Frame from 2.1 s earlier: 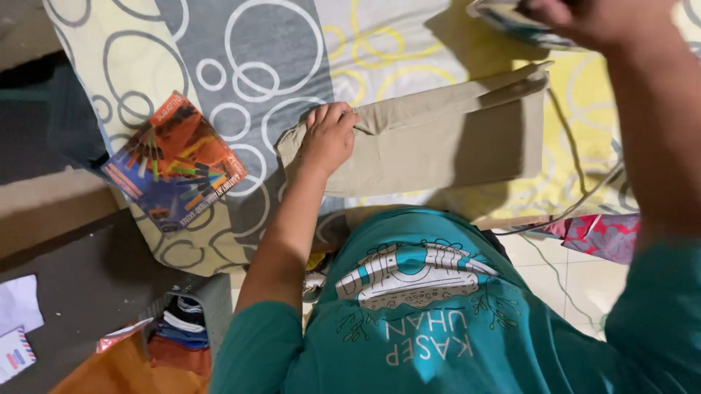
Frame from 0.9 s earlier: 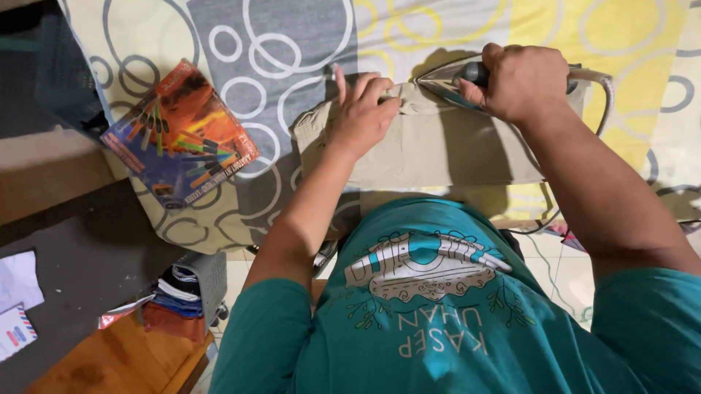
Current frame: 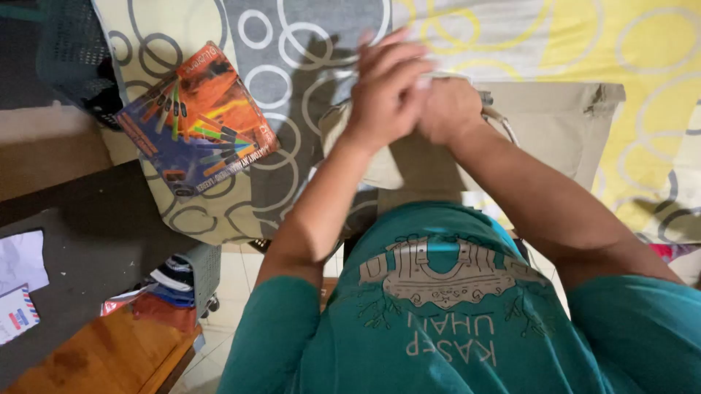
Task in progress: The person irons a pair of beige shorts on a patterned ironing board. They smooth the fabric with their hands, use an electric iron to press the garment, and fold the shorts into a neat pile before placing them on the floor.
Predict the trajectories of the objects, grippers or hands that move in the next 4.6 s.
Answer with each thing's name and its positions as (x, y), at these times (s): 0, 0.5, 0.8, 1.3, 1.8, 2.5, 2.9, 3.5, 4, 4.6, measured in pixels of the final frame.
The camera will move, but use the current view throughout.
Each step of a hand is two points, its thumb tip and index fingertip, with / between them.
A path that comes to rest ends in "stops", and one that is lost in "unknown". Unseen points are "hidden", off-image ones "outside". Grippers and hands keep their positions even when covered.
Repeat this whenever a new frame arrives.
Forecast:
beige shorts: (476, 137) (476, 137) (476, 137) (476, 137) (476, 137) (476, 137) (461, 137) (463, 141) (507, 138) (521, 140)
electric iron: (414, 104) (428, 93) (425, 95) (424, 97) (428, 96) (617, 105) (620, 90) (689, 84) stops
left hand: (417, 82)/(436, 71) (479, 90)/(469, 89) (473, 92)/(467, 85) (470, 92)/(467, 82) (466, 80)/(469, 73) (319, 145)/(301, 128) (345, 150)/(337, 145) (336, 154)/(321, 130) (459, 161)/(474, 150) (483, 103)/(481, 83)
right hand: (409, 105)/(421, 91) (420, 86)/(430, 72) (440, 94)/(452, 78) (419, 93)/(437, 73) (415, 89)/(439, 64) (570, 114)/(619, 104) (589, 83)/(647, 80) (412, 154)/(421, 108) (456, 166)/(472, 106) (572, 149)/(598, 116)

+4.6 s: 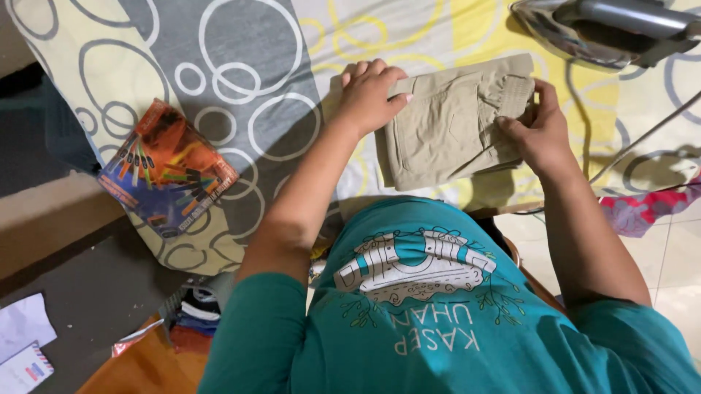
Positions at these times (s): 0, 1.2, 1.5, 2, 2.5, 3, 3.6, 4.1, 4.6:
electric iron: (605, 31) (605, 31) (597, 23) (478, 122) (396, 110) (406, 155) (470, 117) (466, 133) (421, 165)
left hand: (409, 95)/(404, 77) (465, 172)/(468, 106) (459, 172)/(470, 121) (352, 165)/(359, 157) (314, 196)/(316, 178) stops
right hand: (507, 119)/(524, 81) (531, 83)/(562, 59) (591, 14)/outside (488, 113)/(491, 97) (383, 86)/(405, 85) (397, 140)/(419, 138) (465, 96)/(478, 98) (460, 117)/(482, 120) (419, 153)/(435, 149)

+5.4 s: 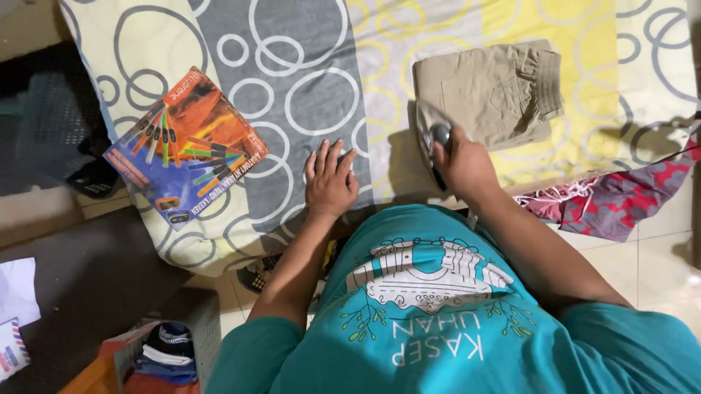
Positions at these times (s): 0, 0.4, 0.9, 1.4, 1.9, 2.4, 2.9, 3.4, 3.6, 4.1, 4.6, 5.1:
beige shorts: (486, 98) (486, 98) (486, 98) (486, 98) (494, 96) (539, 23) (475, 57) (459, 58) stops
electric iron: (440, 146) (481, 76) (460, 96) (519, 154) (611, 164) (599, 105) (594, 101) (517, 81) (496, 80) (509, 84) (480, 93) (452, 39)
left hand: (350, 172)/(354, 149) (349, 172)/(352, 150) (350, 172)/(353, 149) (351, 173)/(355, 150) (429, 112)/(411, 102) (488, 30)/outside (445, 163)/(468, 133) (418, 142)/(398, 155) (414, 149)/(400, 156) (418, 140)/(390, 156) (421, 139)/(395, 154) (418, 139)/(400, 150)
right hand: (438, 141)/(451, 136) (485, 51)/(496, 59) (468, 73)/(475, 80) (519, 144)/(538, 152) (621, 146)/(637, 161) (606, 93)/(616, 102) (601, 88)/(612, 96) (485, 100)/(515, 95) (469, 115)/(499, 97) (500, 75)/(528, 80) (464, 116)/(481, 108) (437, 51)/(449, 42)

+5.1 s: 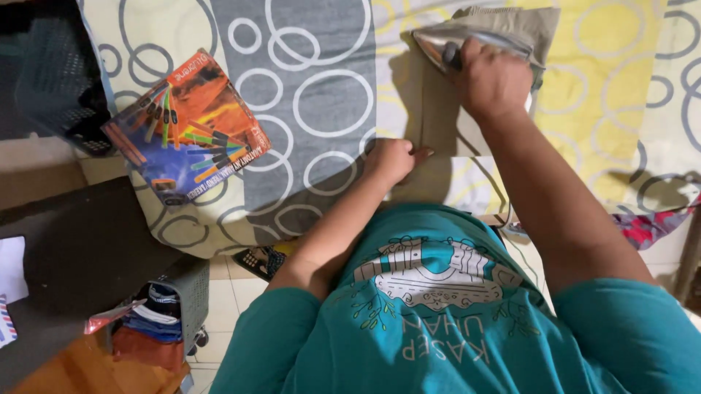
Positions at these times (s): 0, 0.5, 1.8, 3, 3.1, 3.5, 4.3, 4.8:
electric iron: (479, 57) (482, 153) (526, 153) (495, 36) (498, 32) (501, 86) (540, 115) (540, 69)
left hand: (427, 155)/(407, 161) (367, 149)/(364, 151) (354, 157)/(353, 141) stops
right hand: (460, 66)/(475, 59) (463, 171)/(481, 155) (501, 164)/(531, 155) (438, 46)/(490, 55) (435, 28)/(490, 45) (468, 95)/(511, 93) (536, 89)/(567, 107) (538, 49)/(568, 66)

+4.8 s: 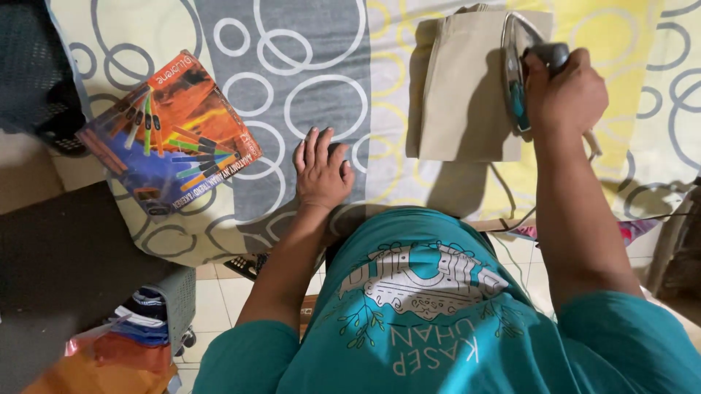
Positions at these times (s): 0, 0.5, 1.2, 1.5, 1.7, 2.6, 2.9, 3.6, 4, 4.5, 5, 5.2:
beige shorts: (482, 88) (482, 88) (482, 88) (482, 88) (482, 88) (482, 88) (464, 89) (448, 162) (509, 253) (427, 343) outside outside
electric iron: (535, 79) (477, 134) (465, 159) (524, 121) (543, 58) outside (691, 25) stops
left hand: (345, 164)/(344, 147) (344, 163)/(344, 146) (344, 163)/(344, 145) (347, 165)/(345, 146) (347, 164)/(345, 145) (390, 135)/(393, 123) (407, 116)/(390, 104) (401, 165)/(406, 151) (496, 275)/(508, 253) (440, 368)/(447, 359) outside outside
right hand: (533, 59)/(562, 77) (463, 134)/(494, 133) (438, 180)/(466, 167) (491, 123)/(531, 123) (514, 57)/(558, 61) (697, 55)/outside (609, 103)/(627, 100) (479, 196)/(490, 187) (500, 302)/(523, 296) (411, 376)/(414, 375) outside outside

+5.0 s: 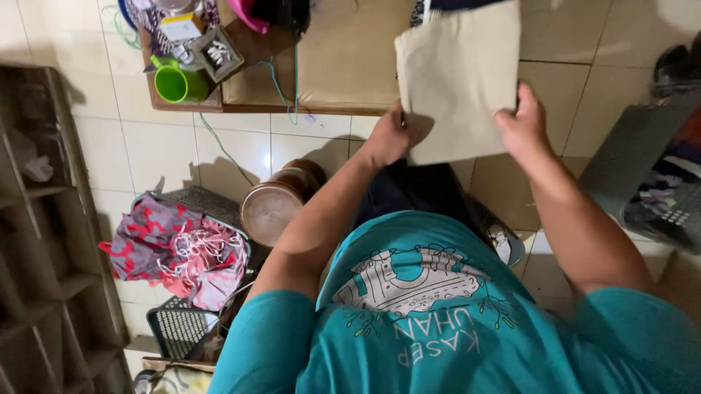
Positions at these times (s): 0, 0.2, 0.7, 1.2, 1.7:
beige shorts: (458, 83) (474, 38) (474, 38) hidden hidden
left hand: (421, 126)/(416, 114) (410, 111)/(417, 80) (311, 224)/(311, 218) (311, 343)/(314, 335) (363, 315)/(359, 308)
right hand: (498, 116)/(504, 90) (523, 85)/(550, 50) (396, 178)/(391, 170) (238, 286)/(232, 287) outside

